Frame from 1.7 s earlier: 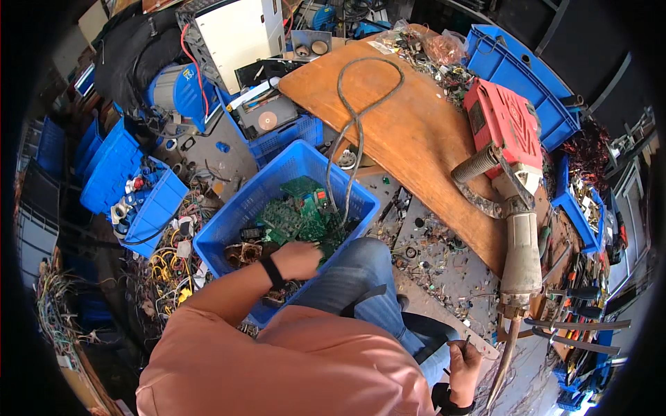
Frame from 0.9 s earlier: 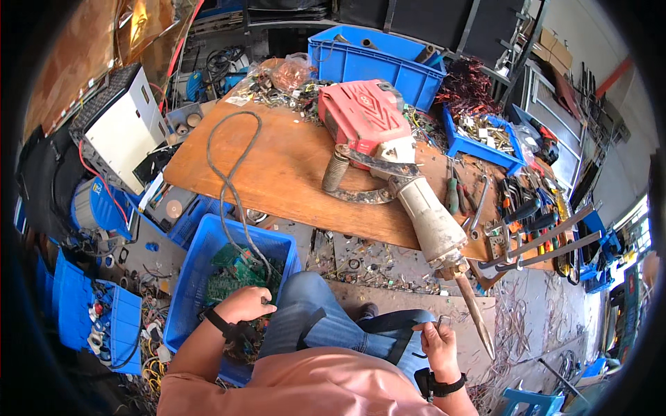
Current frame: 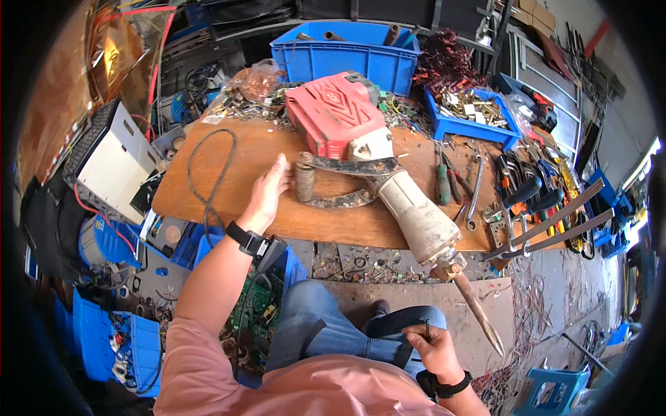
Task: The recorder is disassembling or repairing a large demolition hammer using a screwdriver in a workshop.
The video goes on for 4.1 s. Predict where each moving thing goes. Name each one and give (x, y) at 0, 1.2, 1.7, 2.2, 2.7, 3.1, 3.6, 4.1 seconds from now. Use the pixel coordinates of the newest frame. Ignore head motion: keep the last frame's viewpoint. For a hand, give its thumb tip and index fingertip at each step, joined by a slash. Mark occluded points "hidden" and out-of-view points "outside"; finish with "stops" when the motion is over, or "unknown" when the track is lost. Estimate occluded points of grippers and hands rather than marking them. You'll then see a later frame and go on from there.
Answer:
dark grey power cord: (208, 203) (225, 214) (215, 203) (39, 175) hidden (53, 276) (127, 292) (135, 293)
small hex key: (428, 331) (441, 198) (357, 120) (317, 117) hidden hidden hidden hidden
left hand: (275, 156)/(295, 165) (243, 254)/(225, 247) (223, 247)/(229, 257) (35, 185)/(39, 209) unknown
right hand: (412, 336)/(406, 334) (424, 226)/(412, 214) (348, 147)/(344, 142) (308, 141)/(303, 141) (57, 196)/(61, 177) (117, 238)/(122, 235) (131, 269)/(128, 273) (131, 290)/(126, 289)

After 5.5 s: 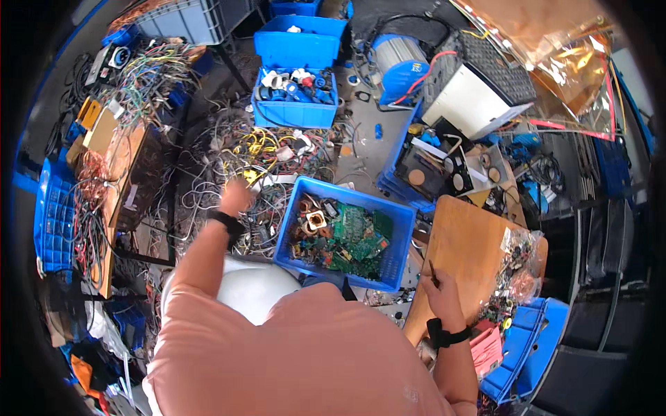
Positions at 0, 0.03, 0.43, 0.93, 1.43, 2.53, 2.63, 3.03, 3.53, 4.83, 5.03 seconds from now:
red and grey demolition hammer: (485, 352) (485, 352) (485, 352) (485, 352) (448, 400) outside outside outside (494, 400) outside outside
small hex key: (433, 275) (436, 280) (443, 328) outside (392, 394) hidden hidden hidden outside outside outside
left hand: (256, 190)/(245, 186) (274, 204)/(265, 202) (377, 255)/(379, 247) (433, 335)/(437, 325) (420, 347)/(426, 344) (397, 406)/(396, 404) (395, 409)/(393, 406) (409, 410)/(409, 404) (487, 352)/(479, 354) (477, 368)/(470, 364) (472, 391)/(473, 382)
right hand: (424, 281)/(427, 276) (426, 285)/(428, 282) (452, 325)/(446, 329) (405, 409)/(399, 405) (392, 394)/(384, 389) (409, 388)/(413, 390) (411, 388)/(414, 389) (410, 393)/(411, 395) (402, 414)/(402, 411) outside outside

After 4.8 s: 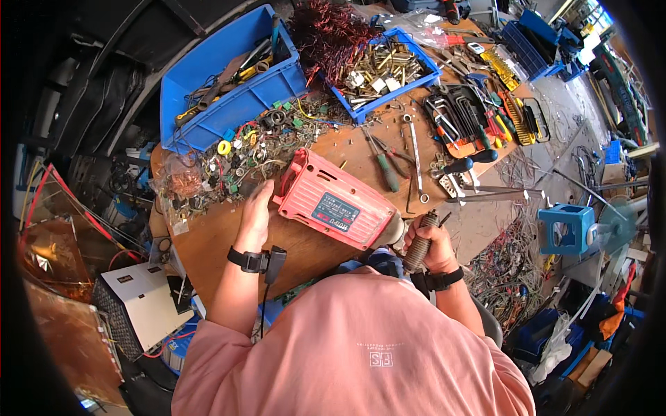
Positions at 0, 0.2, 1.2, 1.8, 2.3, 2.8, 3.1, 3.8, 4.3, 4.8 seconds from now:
red and grey demolition hammer: (369, 220) (372, 223) (399, 230) (470, 238) (483, 246) (514, 222) (531, 215) (559, 193) (577, 173) (579, 161)
small hex key: (443, 220) (438, 221) (433, 222) (505, 228) hidden hidden hidden hidden hidden hidden
left hand: (269, 184)/(276, 183) (290, 177)/(283, 174) (284, 189)/(279, 205) (356, 217)/(347, 234) (396, 230)/(371, 243) (425, 233)/(416, 263) (456, 235)/(456, 264) (515, 195)/(501, 215) (545, 165)/(531, 176) (554, 164)/(543, 175)
right hand: (424, 232)/(419, 230) (418, 234)/(414, 231) (409, 235)/(411, 239) (483, 246)/(483, 248) (495, 238)/(494, 243) (519, 213)/(519, 222) (531, 206)/(529, 210) (561, 192)/(560, 197) (577, 188)/(577, 189) (578, 171)/(577, 172)

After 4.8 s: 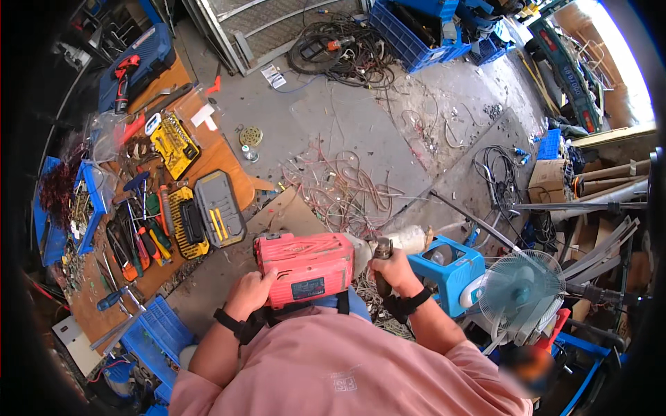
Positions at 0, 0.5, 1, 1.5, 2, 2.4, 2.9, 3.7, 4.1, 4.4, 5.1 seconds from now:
red and grey demolition hammer: (352, 258) (394, 195) (401, 151) (375, 132) (365, 134) (365, 138) (365, 144) (366, 145) (366, 144) (362, 148) (361, 151)
left hand: (273, 272)/(262, 283) (325, 218)/(309, 237) (349, 171)/(336, 188) (334, 156)/(326, 169) (325, 171)/(321, 183) (326, 173)/(325, 189) (334, 180)/(327, 194) (346, 198)/(342, 204) (362, 171)/(352, 168) (353, 173)/(344, 165) (356, 178)/(347, 170)
right hand: (371, 262)/(372, 263) (410, 210)/(412, 211) (410, 167)/(411, 169) (385, 144)/(387, 144) (370, 148)/(375, 150) (372, 157)/(377, 158) (373, 169)/(379, 168) (406, 166)/(405, 173) (385, 173)/(389, 176) (372, 167)/(379, 173) (373, 175)/(379, 177)

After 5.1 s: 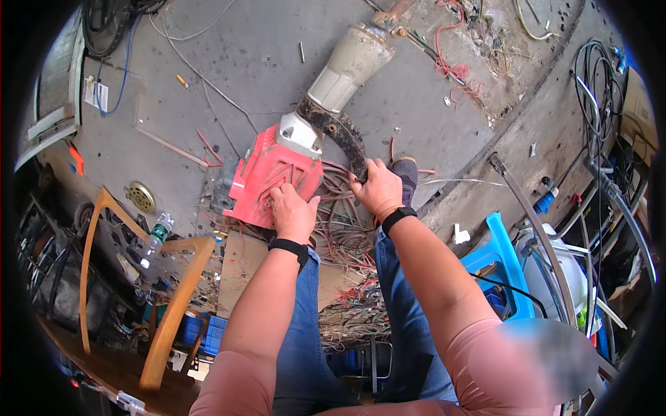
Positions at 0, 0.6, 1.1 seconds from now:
left hand: (313, 198)/(289, 191) (247, 201)/(248, 210) (258, 216)/(268, 209)

